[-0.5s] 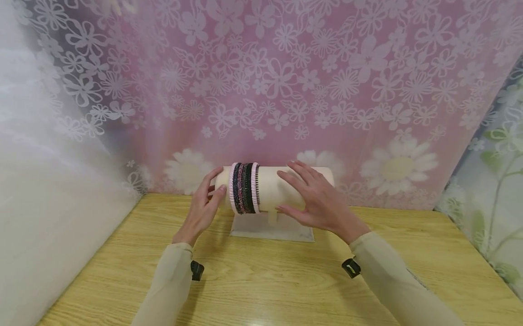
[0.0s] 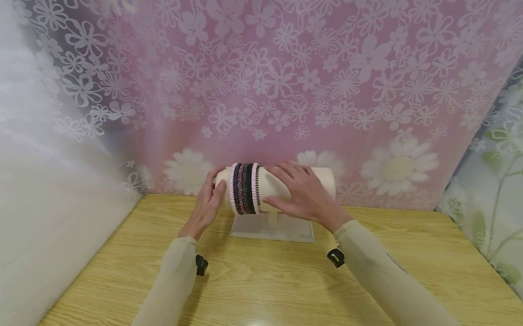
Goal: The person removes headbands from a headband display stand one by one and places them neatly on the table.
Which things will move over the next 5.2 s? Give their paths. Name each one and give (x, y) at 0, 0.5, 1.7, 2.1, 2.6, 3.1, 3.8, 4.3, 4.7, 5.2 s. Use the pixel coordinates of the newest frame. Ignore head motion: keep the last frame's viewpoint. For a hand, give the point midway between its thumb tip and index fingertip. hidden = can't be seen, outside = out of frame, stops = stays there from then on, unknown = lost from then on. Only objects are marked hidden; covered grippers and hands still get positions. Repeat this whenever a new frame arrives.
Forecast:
pink toothed headband: (256, 187) (256, 187) (256, 184) (258, 185) (260, 185) (264, 185) (264, 185) (269, 185) (274, 186) (279, 186)
right hand: (271, 184) (268, 181) (258, 180) (261, 179) (265, 180) (266, 180) (266, 180) (270, 181) (276, 181) (281, 182)

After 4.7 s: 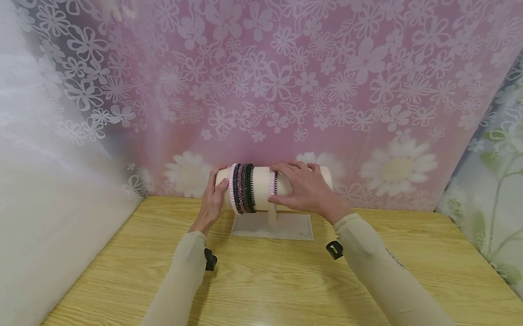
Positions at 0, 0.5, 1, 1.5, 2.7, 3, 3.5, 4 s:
pink toothed headband: (273, 187) (278, 188) (284, 188) (285, 188) (297, 187) (300, 187) (304, 187) (306, 187)
right hand: (275, 183) (280, 184) (285, 184) (287, 184) (299, 183) (303, 183) (306, 182) (309, 182)

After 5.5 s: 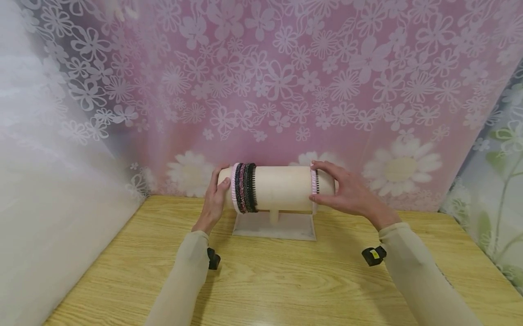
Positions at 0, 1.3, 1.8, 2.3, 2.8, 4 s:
pink toothed headband: (315, 187) (324, 187) (329, 187) stops
right hand: (316, 183) (325, 183) (328, 182) (329, 182) (334, 186) (339, 190)

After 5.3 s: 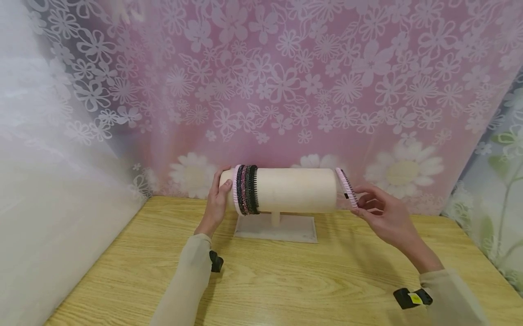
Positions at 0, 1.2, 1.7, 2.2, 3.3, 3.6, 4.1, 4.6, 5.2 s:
pink toothed headband: (346, 189) (379, 212) (389, 220) (398, 226) (416, 229) (421, 230) (425, 232) (427, 233) (431, 232)
right hand: (357, 201) (387, 224) (396, 233) (404, 240) (418, 240) (423, 241) (427, 244) (428, 244) (433, 244)

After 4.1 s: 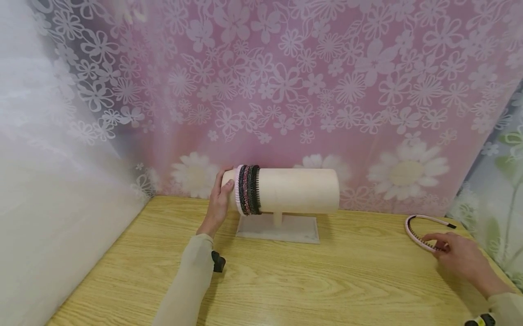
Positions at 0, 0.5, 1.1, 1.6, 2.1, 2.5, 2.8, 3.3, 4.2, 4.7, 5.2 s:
pink toothed headband: (429, 234) (432, 234) (436, 234) stops
right hand: (432, 245) (433, 246) (437, 246) (439, 244) (435, 235) (421, 225) (414, 219) (403, 213) (376, 207) (358, 205) (343, 200)

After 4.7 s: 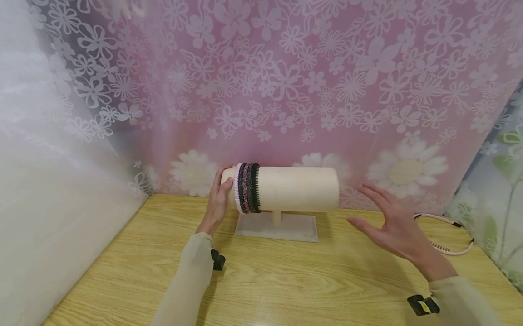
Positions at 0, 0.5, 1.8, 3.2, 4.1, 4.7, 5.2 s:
right hand: (358, 204) (343, 198) (305, 182) (278, 177) (260, 177) (258, 178) (262, 177)

